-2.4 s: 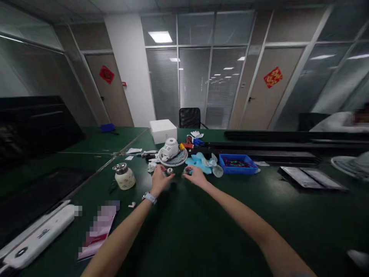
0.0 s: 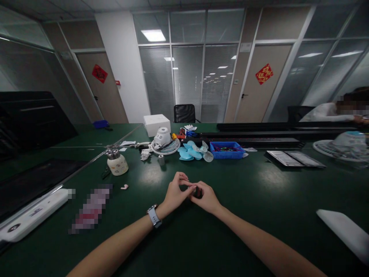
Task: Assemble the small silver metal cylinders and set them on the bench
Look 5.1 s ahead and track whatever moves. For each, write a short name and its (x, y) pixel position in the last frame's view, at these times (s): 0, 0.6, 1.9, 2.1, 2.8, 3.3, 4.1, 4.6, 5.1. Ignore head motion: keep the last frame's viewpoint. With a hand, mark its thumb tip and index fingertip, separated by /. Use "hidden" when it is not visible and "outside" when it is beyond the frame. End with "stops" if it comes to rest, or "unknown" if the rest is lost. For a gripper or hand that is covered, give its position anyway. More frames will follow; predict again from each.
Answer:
small silver metal cylinder: (197, 192) (192, 190) (266, 171) stops
tiny dark screw: hidden hidden (178, 196) (176, 196) (271, 164) (270, 164) hidden hidden hidden
left hand: (195, 186)/(188, 179) (182, 196)/(179, 186) (166, 179)/(167, 181) (166, 180)/(166, 182) (168, 181)/(168, 182) (168, 181)/(168, 183) (169, 182)/(169, 183) (166, 182)/(167, 183) (162, 183)/(161, 180)
right hand: (191, 196)/(189, 188) (189, 197)/(188, 187) (184, 197)/(184, 188) (175, 197)/(175, 194) (273, 165)/(275, 166) (270, 164)/(273, 165) (268, 163)/(271, 164) (203, 162)/(203, 156) (158, 163)/(161, 161)

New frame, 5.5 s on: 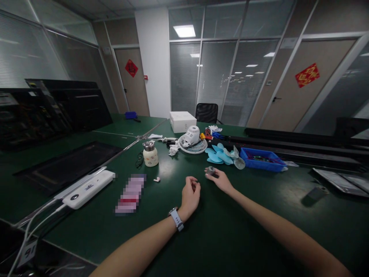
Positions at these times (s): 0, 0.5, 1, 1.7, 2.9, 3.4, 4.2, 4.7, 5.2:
small silver metal cylinder: (318, 193) (318, 193) (318, 193) (318, 193) (318, 193) (318, 193) (319, 188) (225, 189) (230, 189)
small silver metal cylinder: (210, 171) (232, 199) (230, 199) (327, 199) (339, 209) stops
tiny dark screw: hidden hidden (216, 199) hidden (272, 181) (334, 199) hidden hidden hidden
left hand: (199, 183)/(197, 181) (229, 198)/(231, 191) (216, 189)/(215, 187) (211, 195)/(210, 191) (203, 183)/(201, 184) (204, 184)/(201, 184) (204, 185)/(202, 184) (216, 190)/(215, 184) (226, 184)/(222, 180)
right hand: (205, 175)/(204, 169) (226, 205)/(223, 199) (226, 205)/(224, 196) (311, 200)/(316, 204) (275, 184)/(271, 182) (337, 201)/(340, 202) (306, 185)/(316, 186) (220, 195)/(218, 185) (220, 195)/(219, 189)

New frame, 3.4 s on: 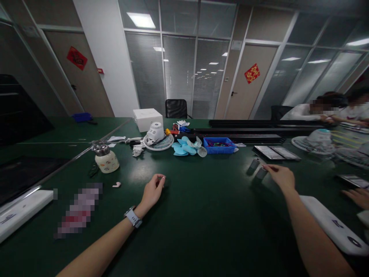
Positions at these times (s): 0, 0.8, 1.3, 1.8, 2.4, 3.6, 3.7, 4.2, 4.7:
small silver metal cylinder: (254, 165) (254, 160) (184, 178) (188, 177) (184, 177) (190, 174) (192, 173) hidden hidden
left hand: (165, 178)/(164, 179) (165, 178)/(165, 179) (175, 180)/(176, 175) (184, 172)/(182, 170) (173, 182)/(171, 171) (168, 175)/(169, 172) (168, 175)/(169, 173) (166, 173)/(167, 174) (162, 176)/(164, 174)
right hand: (264, 166)/(266, 167) (247, 159)/(254, 159) (181, 184)/(179, 175) (181, 184)/(181, 179) (181, 182)/(182, 175) (185, 179)/(187, 170) (186, 179)/(188, 171) (172, 186)/(172, 179) (177, 179)/(176, 177)

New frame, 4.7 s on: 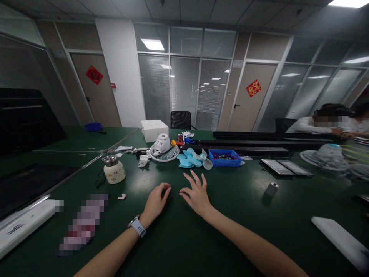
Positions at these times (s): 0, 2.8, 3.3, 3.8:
small silver metal cylinder: (272, 189) (274, 187) (197, 187) (195, 187)
right hand: (183, 192)/(182, 191) (267, 187)/(273, 184) (193, 190)/(194, 180) (189, 194)/(191, 182)

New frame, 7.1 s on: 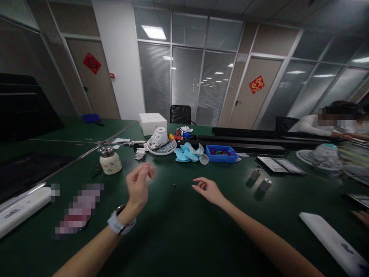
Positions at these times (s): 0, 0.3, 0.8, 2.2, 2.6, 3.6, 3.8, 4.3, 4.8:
small silver metal cylinder: (255, 175) (255, 175) (255, 175) (255, 175) (255, 175) (257, 173) (256, 173) (189, 182) (192, 185)
tiny dark screw: (174, 185) (170, 184) (175, 182) (266, 179) (267, 179) hidden hidden hidden hidden
right hand: (196, 186)/(195, 180) (172, 184)/(172, 184) (181, 186)/(182, 180) (267, 179)/(268, 180) (268, 180)/(268, 181) (251, 171)/(258, 172) (251, 172)/(255, 172) (186, 186)/(186, 182) (185, 190)/(186, 185)

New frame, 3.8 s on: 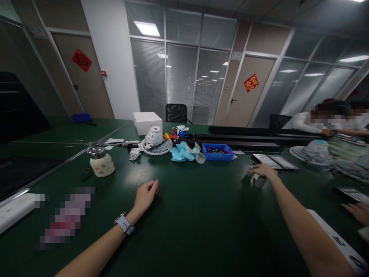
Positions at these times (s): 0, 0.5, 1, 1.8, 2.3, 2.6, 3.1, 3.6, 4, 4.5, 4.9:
small silver metal cylinder: (252, 171) (185, 182) (188, 186) (185, 184) (189, 178) (189, 177) (200, 172) (246, 171) (246, 174) stops
tiny dark screw: hidden hidden hidden hidden (166, 186) (166, 186) (166, 186) (166, 186) (166, 186) (215, 167) (247, 167)
left hand: (159, 181)/(157, 193) (160, 184)/(160, 194) (186, 182)/(185, 176) (168, 184)/(167, 178) (160, 174)/(163, 181) (161, 174)/(164, 182) (161, 174)/(163, 183) (162, 176)/(164, 184) (157, 176)/(160, 180) stops
right hand: (247, 170)/(251, 169) (182, 187)/(182, 182) (181, 191)/(182, 186) (181, 191)/(183, 181) (189, 179)/(184, 175) (191, 175)/(188, 175) (197, 173)/(203, 169) (245, 173)/(249, 169) (175, 182)/(176, 178) (215, 168)/(214, 168) (249, 167)/(251, 168)

